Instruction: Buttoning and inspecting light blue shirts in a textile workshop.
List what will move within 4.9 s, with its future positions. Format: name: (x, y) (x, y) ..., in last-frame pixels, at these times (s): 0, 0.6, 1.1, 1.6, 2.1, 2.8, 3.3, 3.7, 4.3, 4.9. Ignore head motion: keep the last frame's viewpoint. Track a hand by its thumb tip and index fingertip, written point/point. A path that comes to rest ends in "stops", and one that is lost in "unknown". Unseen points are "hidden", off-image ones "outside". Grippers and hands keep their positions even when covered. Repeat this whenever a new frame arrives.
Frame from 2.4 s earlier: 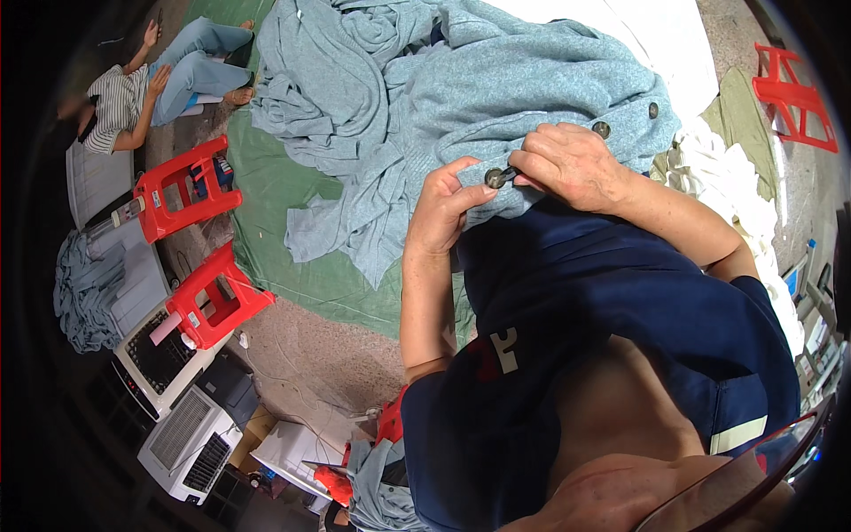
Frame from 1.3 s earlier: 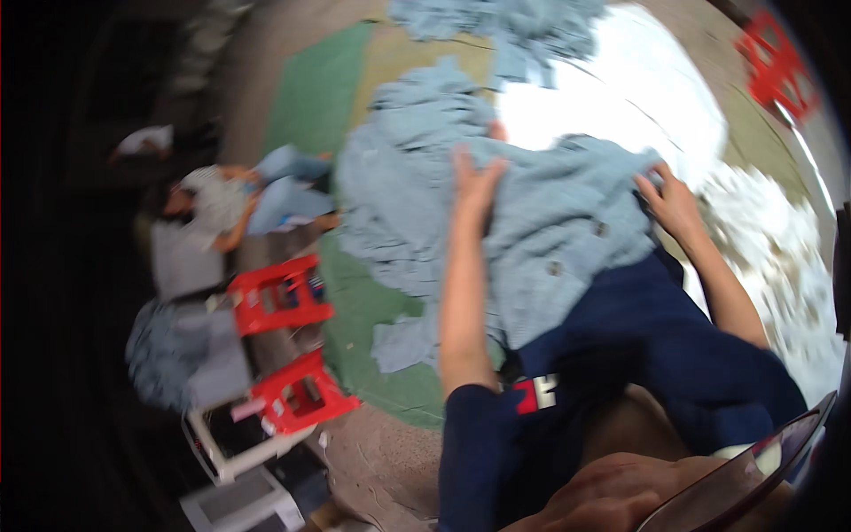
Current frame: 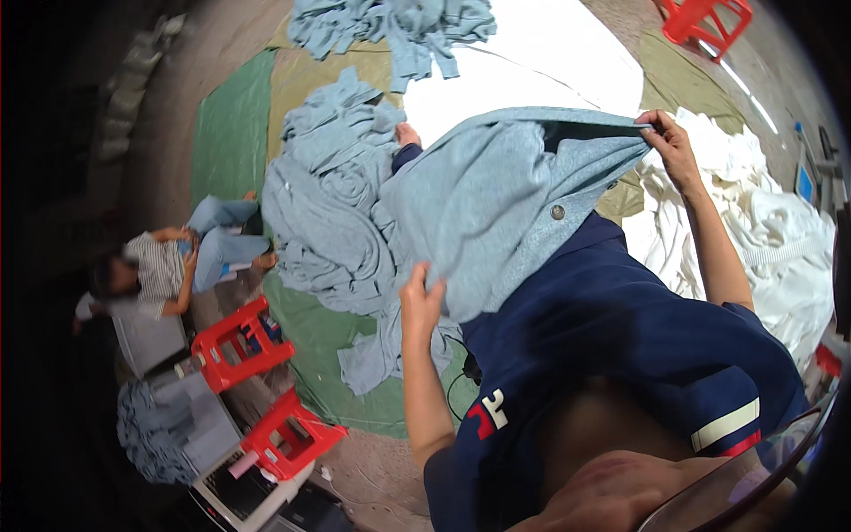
light blue buttoned cardigan: (492, 199) (524, 234) (530, 226) (538, 219) (475, 269) (466, 227) (467, 181) (466, 179) (474, 214) (477, 222)
small black thread snips: hidden hidden (684, 131) hidden hidden (534, 65) (495, 246) (492, 246) (483, 189) (528, 172)
left hand: (441, 281)/(428, 265) (431, 269)/(410, 258) (436, 268)/(429, 259) (415, 265)/(414, 258) (438, 258)/(437, 263) (416, 280)/(401, 267) (451, 228)/(444, 215) (465, 241)/(444, 224) (452, 223)/(441, 220) (413, 271)/(402, 269)
right hand: (643, 131)/(637, 126) (630, 175)/(626, 177) (674, 122)/(668, 120) (729, 18)/(712, 8) (485, 240)/(468, 242) (504, 102)/(490, 97) (476, 228)/(465, 220) (474, 236)/(463, 226) (474, 208)/(468, 196) (534, 178)/(522, 167)

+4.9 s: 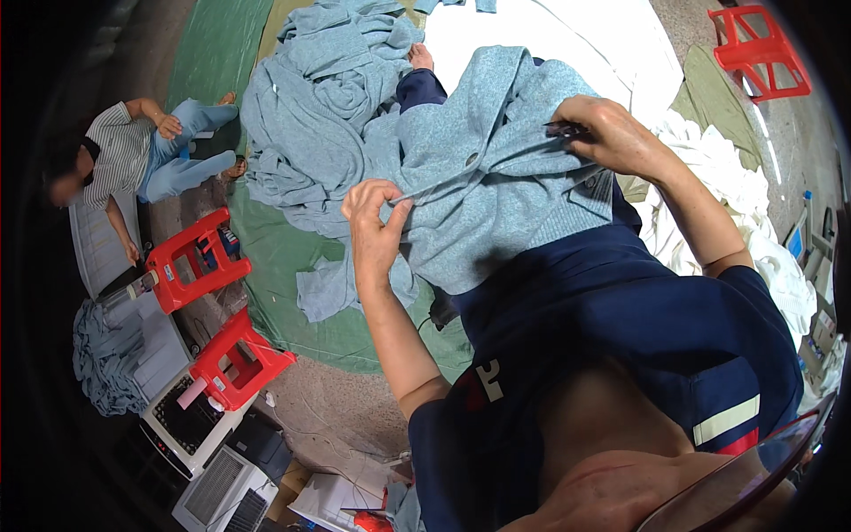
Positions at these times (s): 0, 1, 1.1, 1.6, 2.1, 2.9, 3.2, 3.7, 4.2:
light blue buttoned cardigan: (499, 166) (504, 132) (503, 125) (501, 113) (500, 126) (501, 117) (495, 120) (493, 140) (498, 162)
small black thread snips: (569, 132) (541, 224) (538, 221) (518, 205) (514, 185) (529, 172) (519, 178) (558, 161) (597, 145)
left hand: (411, 204)/(398, 200) (495, 187)/(489, 176) (500, 194)/(491, 176) (495, 203)/(485, 185) (498, 201)/(477, 179) (498, 190)/(479, 186) (493, 176)/(478, 175) (467, 174)/(457, 172) (398, 221)/(382, 235)
right hand: (573, 140)/(564, 124) (524, 198)/(519, 186) (519, 197)/(516, 185) (500, 191)/(480, 170) (507, 189)/(501, 178) (512, 183)/(502, 168) (511, 168)/(500, 156) (532, 160)/(517, 140) (587, 145)/(571, 130)

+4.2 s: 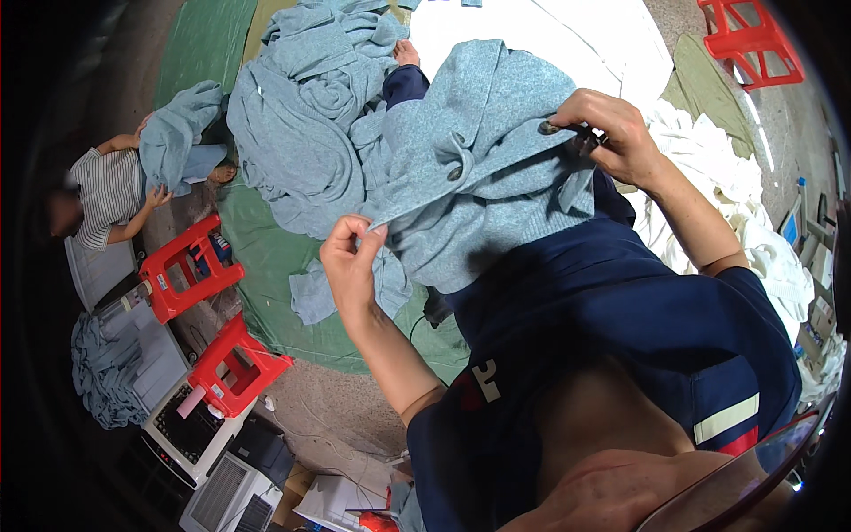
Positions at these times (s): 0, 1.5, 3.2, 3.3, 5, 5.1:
light blue buttoned cardigan: (485, 160) (475, 127) (482, 135) (481, 135) (471, 133) (472, 131)
small black thread snips: (586, 138) (497, 204) (543, 247) (543, 247) (498, 213) (500, 210)
left hand: (386, 224)/(370, 239) (465, 212)/(448, 202) (487, 200)/(474, 190) (488, 205)/(475, 193) (476, 231)/(467, 221) (474, 232)/(464, 223)
right hand: (576, 139)/(559, 124) (485, 195)/(491, 186) (516, 208)/(513, 204) (515, 209)/(511, 204) (491, 221)/(479, 204) (492, 218)/(484, 202)

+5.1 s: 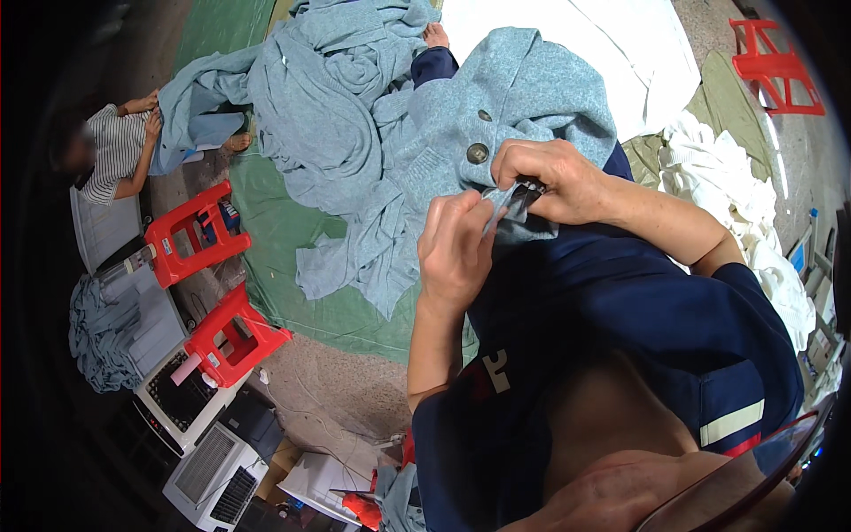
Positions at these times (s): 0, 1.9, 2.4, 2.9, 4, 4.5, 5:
light blue buttoned cardigan: hidden (406, 241) (358, 230) (237, 350) (495, 140) (525, 121) (550, 119)
small black thread snips: (525, 194) outside (429, 181) hidden (629, 136) (691, 129) (670, 154)
left hand: (497, 214)/(490, 203) (412, 224)/(407, 224) (298, 229)/(297, 213) outside/(120, 514) (341, 190)/(327, 186) (540, 148)/(554, 151) (622, 149)/(628, 149)
right hand: (517, 202)/(511, 185) outside (431, 199)/(407, 180) (362, 109)/(356, 70) (627, 140)/(624, 125) (683, 128)/(686, 110) (665, 148)/(671, 136)

